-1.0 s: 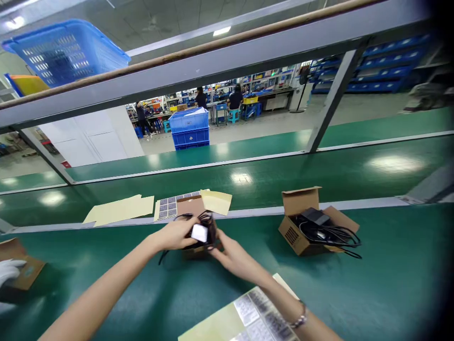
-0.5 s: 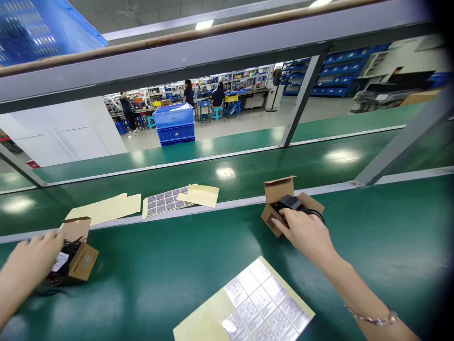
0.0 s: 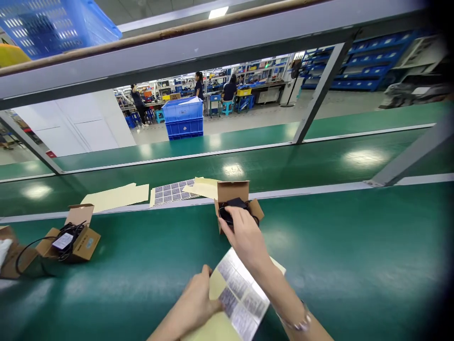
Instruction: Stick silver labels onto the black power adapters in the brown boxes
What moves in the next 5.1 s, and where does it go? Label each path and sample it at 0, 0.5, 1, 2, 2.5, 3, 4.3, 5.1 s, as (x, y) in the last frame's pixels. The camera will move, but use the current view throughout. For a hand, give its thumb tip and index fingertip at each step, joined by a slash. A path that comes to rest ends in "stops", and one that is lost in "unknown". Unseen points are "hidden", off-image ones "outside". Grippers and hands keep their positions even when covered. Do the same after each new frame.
black power adapter with cable: (235, 206) (237, 204) (237, 204) (225, 179) (236, 200) (231, 212) (251, 239) (237, 206)
yellow sheet of silver labels: (231, 301) (240, 292) (250, 300) (239, 282) stops
single silver label: hidden (236, 302) (234, 303) (284, 160) (231, 161) (261, 159) (251, 239) (237, 205)
left hand: (228, 313)/(221, 280) (235, 295)/(230, 285) (234, 277)/(229, 285) (229, 188)/(222, 172) (209, 201)/(215, 193) (222, 225)/(224, 204) (236, 251)/(241, 227) (233, 220)/(232, 207)
right hand: (223, 221)/(225, 219) (240, 287)/(237, 289) (247, 303)/(238, 306) (280, 185)/(290, 167) (240, 190)/(235, 165) (271, 170)/(269, 160) (251, 225)/(252, 218) (279, 200)/(264, 199)

